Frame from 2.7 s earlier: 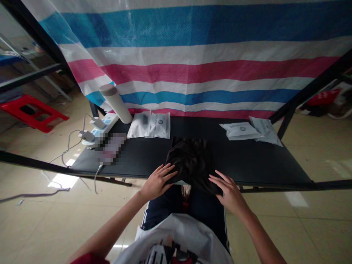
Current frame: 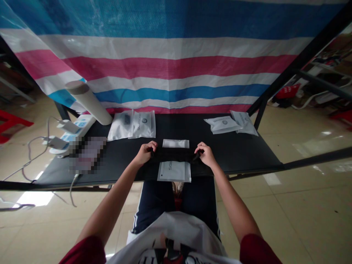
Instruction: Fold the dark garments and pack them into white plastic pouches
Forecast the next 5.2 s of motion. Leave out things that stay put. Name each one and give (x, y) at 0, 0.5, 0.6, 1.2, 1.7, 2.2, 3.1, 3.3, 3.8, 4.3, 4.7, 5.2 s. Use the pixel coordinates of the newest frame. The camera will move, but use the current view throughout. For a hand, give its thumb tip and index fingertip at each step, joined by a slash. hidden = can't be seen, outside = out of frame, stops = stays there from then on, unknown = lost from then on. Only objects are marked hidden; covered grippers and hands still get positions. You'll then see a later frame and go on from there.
dark garment: (175, 155) (176, 157) (175, 158) (176, 147) (176, 154) (176, 155) (177, 150) (176, 148) (175, 148) (176, 148) (177, 153) (190, 153)
white plastic pouch: (175, 166) (175, 166) (175, 166) (175, 166) (175, 166) (175, 166) (175, 166) (175, 166) (175, 166) (175, 166) (179, 160) (163, 162)
left hand: (154, 154)/(154, 153) (152, 157)/(156, 160) (155, 157)/(155, 160) (162, 150)/(159, 146) (182, 177)/(180, 168) (174, 183)/(177, 167) (174, 161)/(170, 155) (174, 160)/(171, 154) (170, 157)/(170, 151) (174, 160)/(172, 153) (195, 171)/(194, 168) (180, 164)/(175, 164)
right hand: (200, 153)/(195, 154) (200, 156)/(194, 158) (198, 155)/(194, 158) (196, 144)/(195, 142) (176, 133)/(176, 128) (180, 160)/(178, 146) (181, 163)/(185, 153) (179, 171)/(176, 161) (178, 152)/(175, 147) (177, 143)/(174, 139) (179, 153)/(178, 152) (196, 148)/(190, 148)

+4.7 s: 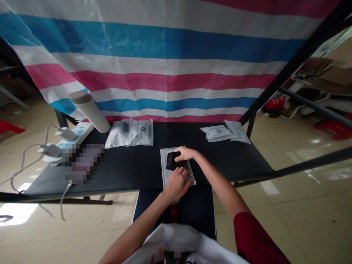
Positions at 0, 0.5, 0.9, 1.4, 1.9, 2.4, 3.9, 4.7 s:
dark garment: (174, 161) (187, 160) (183, 169) hidden hidden hidden hidden hidden
white plastic pouch: (177, 167) (161, 170) (164, 165) (169, 165) (171, 164) (172, 165) (119, 163) (118, 166)
white plastic pouch: (217, 133) (217, 133) (217, 133) (217, 133) (217, 133) (217, 133) (217, 133) (183, 156)
left hand: (192, 179)/(191, 175) (177, 172)/(172, 172) (172, 165)/(171, 170) (181, 166)/(180, 173) (185, 170)/(183, 173) (183, 190)/(183, 187) (126, 180)/(131, 170) (140, 167)/(140, 162)
right hand: (176, 161)/(175, 159) (193, 155)/(187, 155) (186, 163)/(183, 162) (177, 161)/(178, 162) (182, 164)/(180, 167) (182, 186)/(188, 185) (210, 149)/(212, 149) (185, 170)/(186, 173)

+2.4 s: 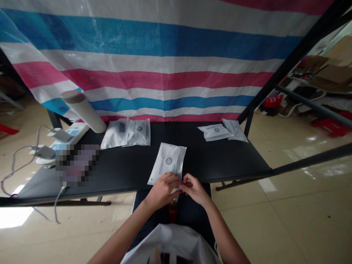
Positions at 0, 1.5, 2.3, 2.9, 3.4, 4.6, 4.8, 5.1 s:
white plastic pouch: (168, 165) (114, 164) stops
white plastic pouch: (215, 132) (215, 132) (179, 156) (164, 178) (164, 178) (170, 162) stops
left hand: (180, 190)/(180, 187) (121, 182)/(127, 171) (136, 168)/(135, 163) (176, 151)/(175, 153) (174, 152)/(175, 153) (173, 157)/(171, 147) stops
right hand: (179, 186)/(185, 185) (207, 148)/(209, 148) (182, 169)/(184, 172) (180, 159)/(179, 163) (177, 153)/(177, 160) (178, 164)/(176, 167) (174, 159)/(175, 160) (173, 159)/(175, 157)

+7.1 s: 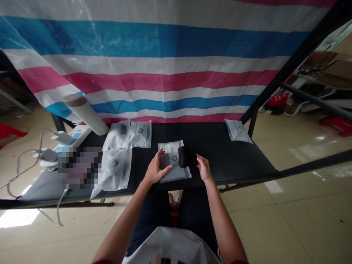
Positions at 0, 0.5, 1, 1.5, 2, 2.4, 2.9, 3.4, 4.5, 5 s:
white plastic pouch: (174, 161) (176, 168) stops
dark garment: (187, 157) (176, 157) (176, 160) (174, 154) (176, 164) (173, 159) (172, 162) (172, 162) (173, 164) (171, 165)
left hand: (170, 166)/(163, 149) (162, 160)/(152, 148) (157, 167)/(158, 156) (155, 165)/(155, 161) (149, 163)/(152, 162) (177, 173)/(173, 160) (150, 171)/(148, 158) (163, 173)/(157, 160) (156, 180)/(150, 168) (149, 189)/(138, 174)
right hand: (197, 158)/(193, 154) (196, 156)/(193, 153) (194, 159)/(194, 151) (193, 156)/(193, 154) (209, 155)/(201, 155) (184, 167)/(183, 161) (189, 169)/(187, 162) (190, 167)/(188, 162) (200, 160)/(198, 158) (200, 160)/(197, 159)

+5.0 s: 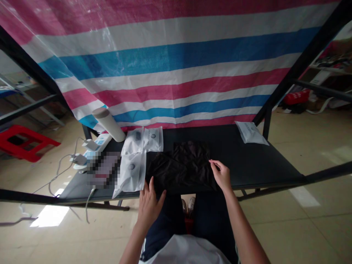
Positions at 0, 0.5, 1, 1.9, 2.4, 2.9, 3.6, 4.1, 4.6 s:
dark garment: (183, 167) (186, 164) (192, 162) (189, 174) (187, 166) (186, 163) (188, 166) (189, 172) (188, 171)
left hand: (163, 190)/(152, 176) (170, 184)/(162, 168) (194, 179)/(195, 166) (165, 203)/(177, 187) (168, 174)/(167, 181) (169, 166)/(164, 161) (169, 172)/(170, 170) (165, 176)/(171, 177) (174, 172)/(170, 163)
right hand: (211, 163)/(209, 162) (210, 163)/(208, 162) (209, 164)/(206, 162) (222, 199)/(207, 189) (210, 171)/(207, 170) (204, 162)/(208, 157) (208, 165)/(206, 165) (211, 166)/(207, 168) (206, 167)/(208, 161)

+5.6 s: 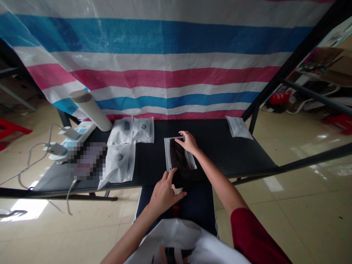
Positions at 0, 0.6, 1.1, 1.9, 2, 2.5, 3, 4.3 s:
white plastic pouch: (179, 153) (179, 153) (179, 153) (179, 153) (179, 153) (178, 164) (167, 162) (171, 161)
dark garment: (180, 161) (179, 165) (179, 158) (178, 151) (178, 151) (179, 157) hidden (184, 161)
left hand: (183, 191)/(178, 169) (173, 185)/(178, 176) (176, 164)/(172, 174) (174, 166)/(171, 160) (174, 166)/(172, 160) (190, 173)/(191, 174) (181, 168)/(175, 168) (175, 161)/(175, 165)
right hand: (177, 140)/(178, 135) (188, 182)/(181, 174) (181, 175)/(180, 163) (178, 146)/(179, 144) (178, 146)/(179, 143) (179, 157)/(180, 156) unknown

